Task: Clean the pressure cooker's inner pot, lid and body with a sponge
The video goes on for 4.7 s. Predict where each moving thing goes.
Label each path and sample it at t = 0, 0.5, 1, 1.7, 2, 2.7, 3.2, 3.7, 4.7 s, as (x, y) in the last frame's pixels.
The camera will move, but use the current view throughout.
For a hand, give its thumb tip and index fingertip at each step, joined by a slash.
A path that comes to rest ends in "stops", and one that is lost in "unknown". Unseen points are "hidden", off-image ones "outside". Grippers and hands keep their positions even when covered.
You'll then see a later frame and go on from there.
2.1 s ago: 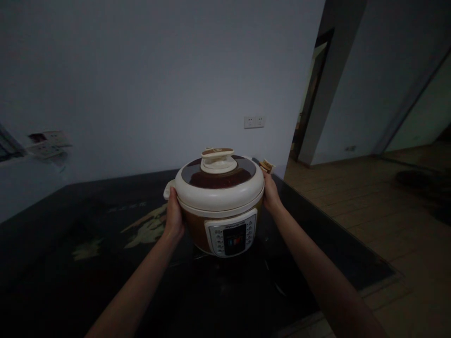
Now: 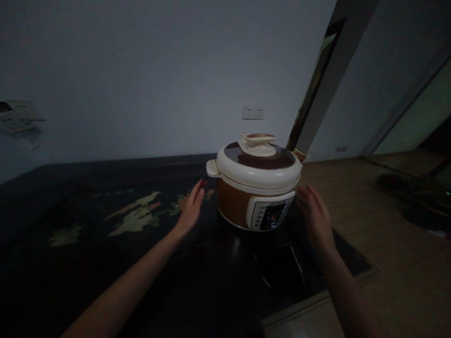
left hand: (202, 190)/(205, 181) (191, 247)/(201, 245) (191, 264)/(203, 262) (184, 282)/(193, 281) (183, 286)/(193, 287) (186, 285)/(198, 282) (186, 287)/(199, 283) (188, 284)/(200, 278) (187, 284)/(200, 277)
right hand: (305, 196)/(300, 187) (256, 261)/(257, 240) (259, 262)/(260, 241) (170, 272)/(162, 264) (170, 275)/(160, 266) (174, 270)/(163, 267) stops

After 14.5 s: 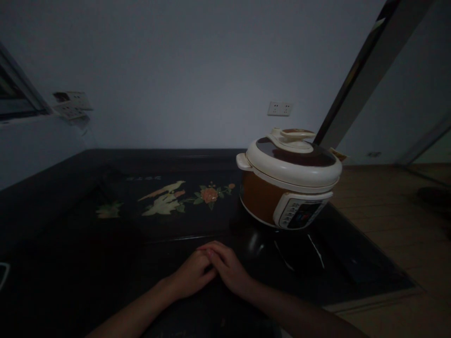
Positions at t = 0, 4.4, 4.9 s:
brown and white pressure cooker: (288, 180) (129, 184) (122, 181)
left hand: (216, 268)/(229, 264) (80, 149)/(93, 151) (16, 142)/(10, 132)
right hand: (207, 250)/(196, 252) (172, 159)/(180, 152) (176, 173)/(180, 166)

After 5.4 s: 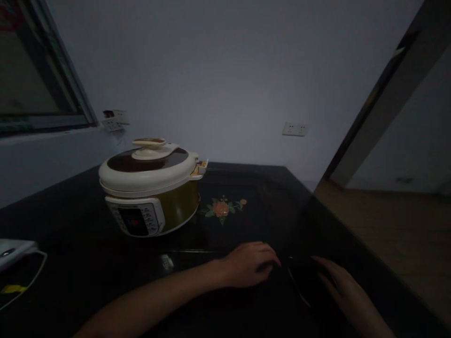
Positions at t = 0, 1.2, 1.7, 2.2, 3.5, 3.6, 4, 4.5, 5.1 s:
brown and white pressure cooker: (150, 189) (150, 189) (150, 189) (150, 189) (163, 191) (164, 192) (168, 191) (167, 190) (164, 190)
black smartphone: (314, 282) (149, 280) (139, 271) stops
left hand: (270, 270)/(282, 270) (150, 261)/(161, 254) (146, 283)/(157, 255) (152, 281)/(168, 255) unknown
right hand: (317, 274)/(311, 260) (269, 280)/(262, 262) unknown

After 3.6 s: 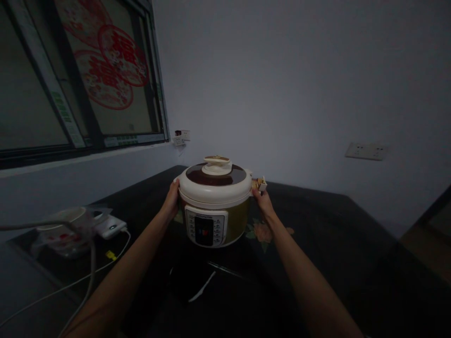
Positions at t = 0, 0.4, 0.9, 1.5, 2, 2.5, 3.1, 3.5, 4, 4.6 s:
right hand: (252, 185)/(252, 184) (255, 194)/(258, 187) (254, 192)/(256, 185) (301, 294)/(292, 295) (304, 295)/(296, 297) (288, 269)/(274, 267) (276, 279)/(261, 277) (274, 285)/(262, 280) stops

